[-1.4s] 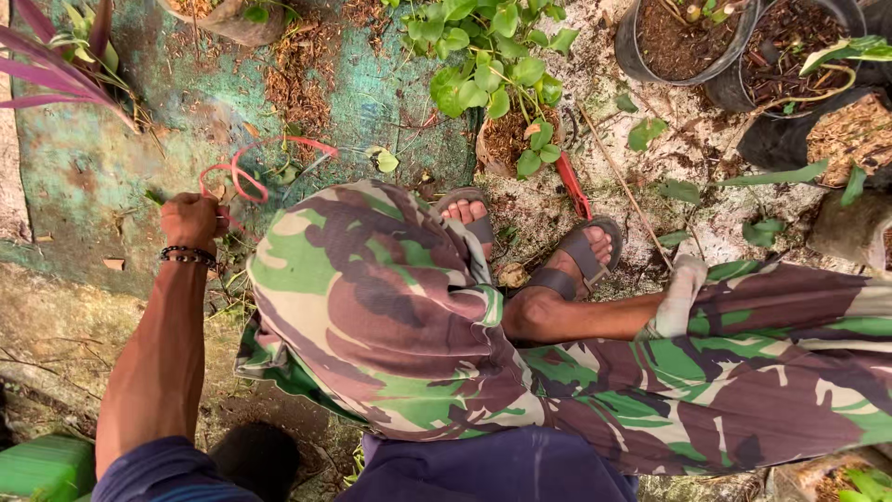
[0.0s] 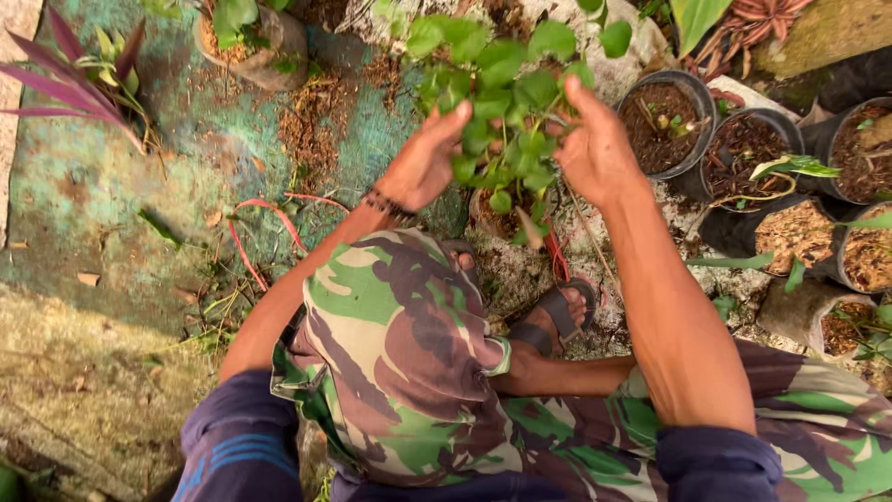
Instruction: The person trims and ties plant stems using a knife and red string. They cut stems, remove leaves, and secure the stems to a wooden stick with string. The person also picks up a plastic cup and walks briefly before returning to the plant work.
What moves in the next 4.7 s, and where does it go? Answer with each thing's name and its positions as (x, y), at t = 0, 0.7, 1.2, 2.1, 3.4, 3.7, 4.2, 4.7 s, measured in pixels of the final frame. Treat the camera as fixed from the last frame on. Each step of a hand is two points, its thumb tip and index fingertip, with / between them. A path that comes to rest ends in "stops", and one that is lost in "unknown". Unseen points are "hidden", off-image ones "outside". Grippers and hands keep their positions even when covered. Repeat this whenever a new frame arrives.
leafy green vine plant: (505, 98) (543, 170) (549, 219) (556, 191) (539, 179) (571, 164) (556, 167) (585, 143)
left hand: (464, 118)/(468, 97) (536, 242)/(503, 148) (515, 263)/(538, 185) (561, 187)/(547, 152) (540, 204)/(552, 144) (555, 171)/(550, 132) (563, 188)/(574, 141) (569, 180)/(585, 135)
right hand: (565, 90)/(551, 89) (585, 215)/(600, 160) (563, 272)/(593, 208) (592, 246)/(607, 196) (582, 237)/(597, 184) (601, 219)/(617, 197) (569, 223)/(584, 210) (594, 215)/(630, 183)

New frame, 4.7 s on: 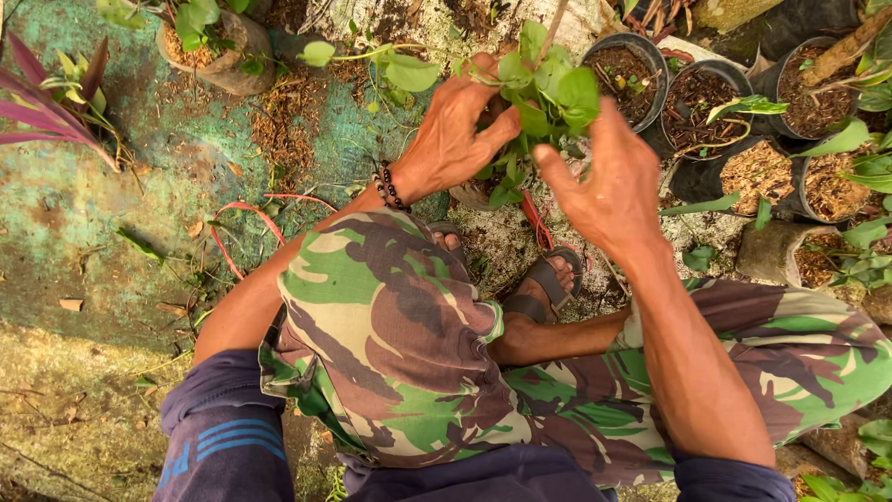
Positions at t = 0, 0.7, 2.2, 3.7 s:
leafy green vine plant: (541, 95) (536, 89) (524, 88) (583, 63)
left hand: (521, 113)/(530, 67) (514, 101)/(513, 74) (506, 95)/(497, 82) outside
right hand: (548, 142)/(577, 106) (603, 94)/(608, 91) outside unknown

